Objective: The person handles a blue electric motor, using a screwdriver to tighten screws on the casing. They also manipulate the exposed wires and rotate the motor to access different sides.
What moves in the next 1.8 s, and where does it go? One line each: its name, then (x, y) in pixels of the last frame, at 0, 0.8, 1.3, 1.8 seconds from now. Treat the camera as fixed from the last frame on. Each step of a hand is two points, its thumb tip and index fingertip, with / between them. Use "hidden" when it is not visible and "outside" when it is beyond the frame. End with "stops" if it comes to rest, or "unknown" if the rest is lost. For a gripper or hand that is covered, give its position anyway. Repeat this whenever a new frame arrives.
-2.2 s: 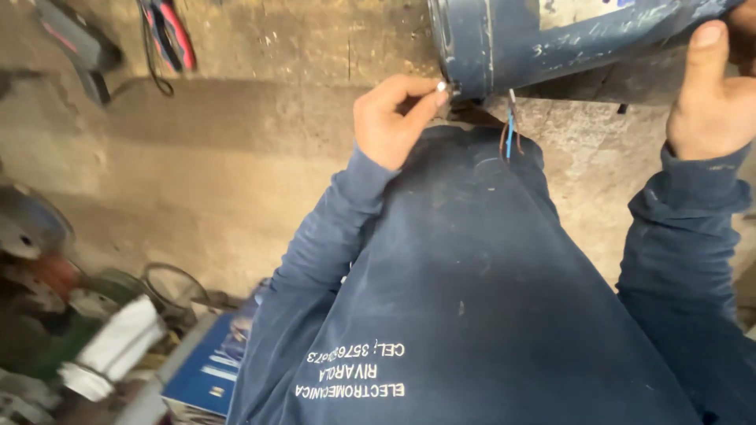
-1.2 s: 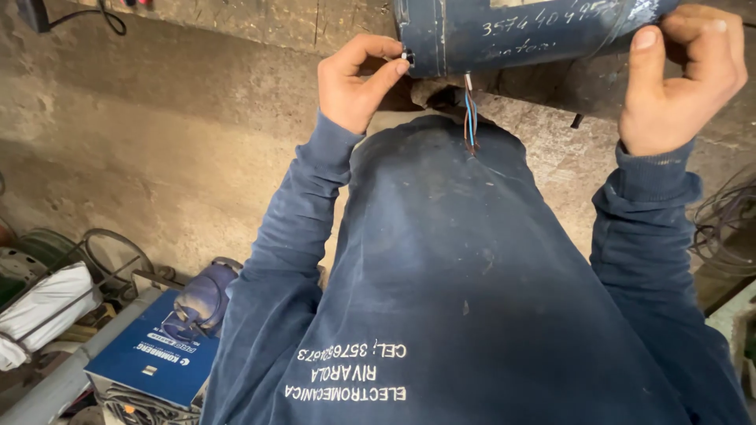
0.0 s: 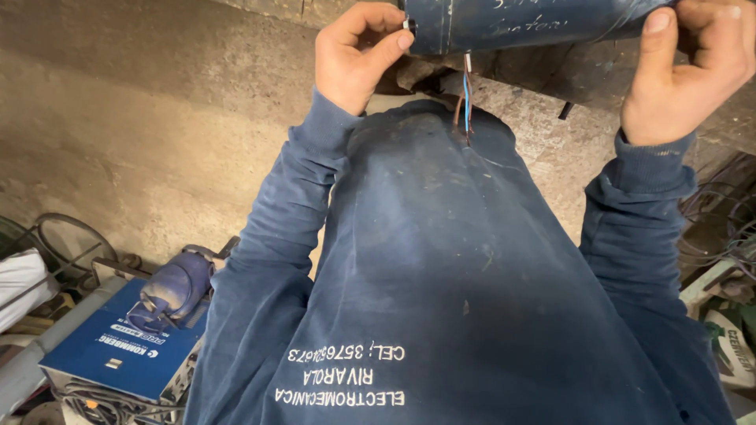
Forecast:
blue electric motor: (526, 20) (522, 32) (513, 35) (503, 36)
left hand: (406, 37)/(399, 22) (407, 24)/(402, 31) (406, 28)/(399, 24) (394, 23)/(389, 17)
right hand: (657, 34)/(669, 33) (659, 7)/(673, 31) (659, 8)/(670, 35) (667, 11)/(677, 43)

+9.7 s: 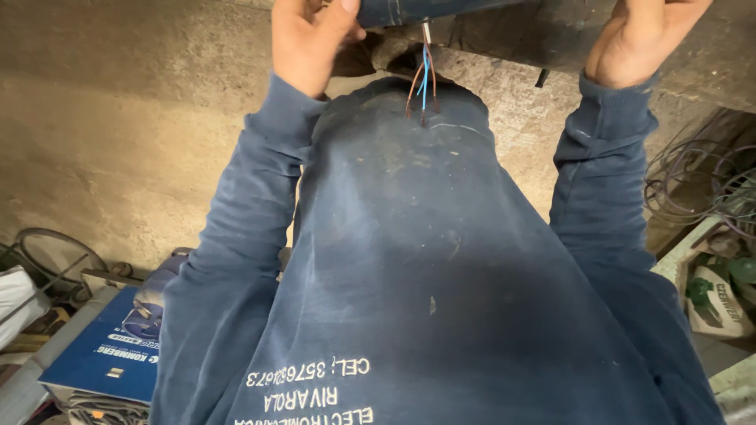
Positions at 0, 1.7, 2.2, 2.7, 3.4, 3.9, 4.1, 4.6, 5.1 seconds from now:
blue electric motor: (425, 9) outside outside outside outside outside outside outside outside
right hand: outside (560, 98)/(566, 80) unknown

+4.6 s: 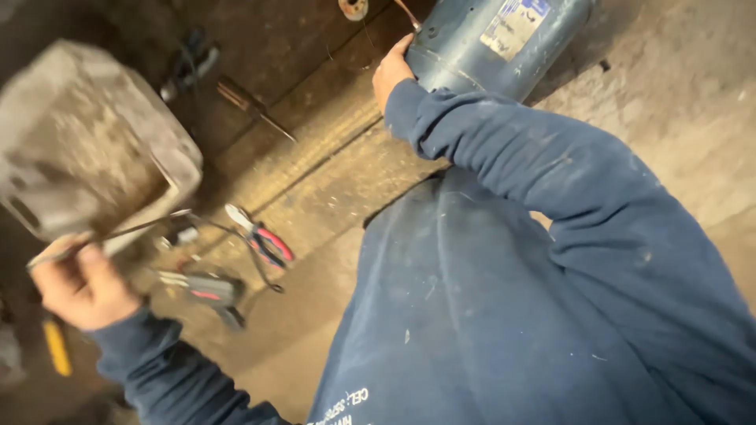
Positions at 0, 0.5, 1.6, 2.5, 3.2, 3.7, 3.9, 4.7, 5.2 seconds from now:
blue electric motor: (496, 41) (520, 44) (508, 57) (508, 57) (512, 110) stops
long thin metal bolt: (112, 234) (315, 210) outside outside (440, 122) (442, 193) (455, 199) (405, 186) (407, 184)
left hand: (83, 253)/(79, 247) (304, 210)/(302, 206) outside outside (452, 83)/(459, 84) (413, 183)/(424, 163) (416, 181)/(439, 172) (363, 178)/(385, 144) (369, 182)/(380, 157)
right hand: (390, 97)/(391, 77) (482, 150)/(476, 125) (529, 108)/(623, 66) (522, 111)/(618, 77) (533, 159)/(538, 124) (499, 186)/(479, 182) (494, 202)/(477, 196) (441, 204)/(439, 191) (445, 194)/(441, 184)

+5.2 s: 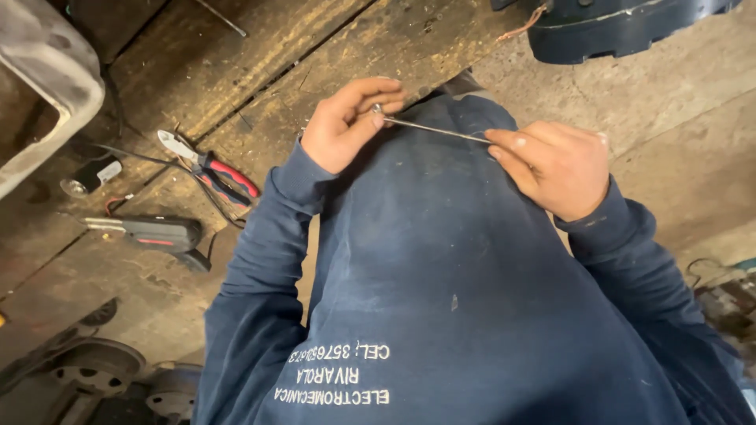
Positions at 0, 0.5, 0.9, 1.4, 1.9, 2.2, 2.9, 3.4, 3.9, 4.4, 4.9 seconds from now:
long thin metal bolt: (437, 130) (442, 113) (447, 116) (449, 115) (451, 123) (454, 122) (463, 144) (448, 143) (554, 151) (610, 139) (605, 135)
left hand: (380, 122)/(397, 87) (387, 106)/(392, 80) (399, 119)/(412, 96) (409, 117)/(419, 94) (407, 118)/(416, 98) (414, 135)/(425, 89) (412, 164)/(455, 93) (477, 168)/(508, 136) (556, 164)/(601, 158) (607, 158)/(638, 155) (592, 136)/(629, 137)
right hand: (491, 149)/(490, 136) (495, 139)/(496, 125) (503, 136)/(503, 118) (499, 137)/(504, 124) (497, 135)/(500, 119) (483, 135)/(503, 128) (493, 146)/(504, 140) (476, 156)/(485, 152) (582, 207)/(606, 191) (617, 192)/(622, 184) (614, 181)/(619, 175)

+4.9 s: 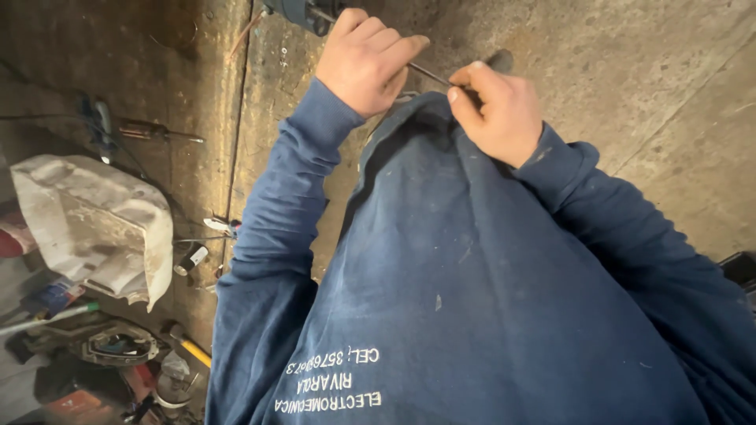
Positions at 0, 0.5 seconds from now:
long thin metal bolt: (396, 59) (380, 52)
left hand: (396, 66)/(425, 42) (362, 72)/(375, 34)
right hand: (451, 91)/(456, 81) (414, 79)/(418, 70)

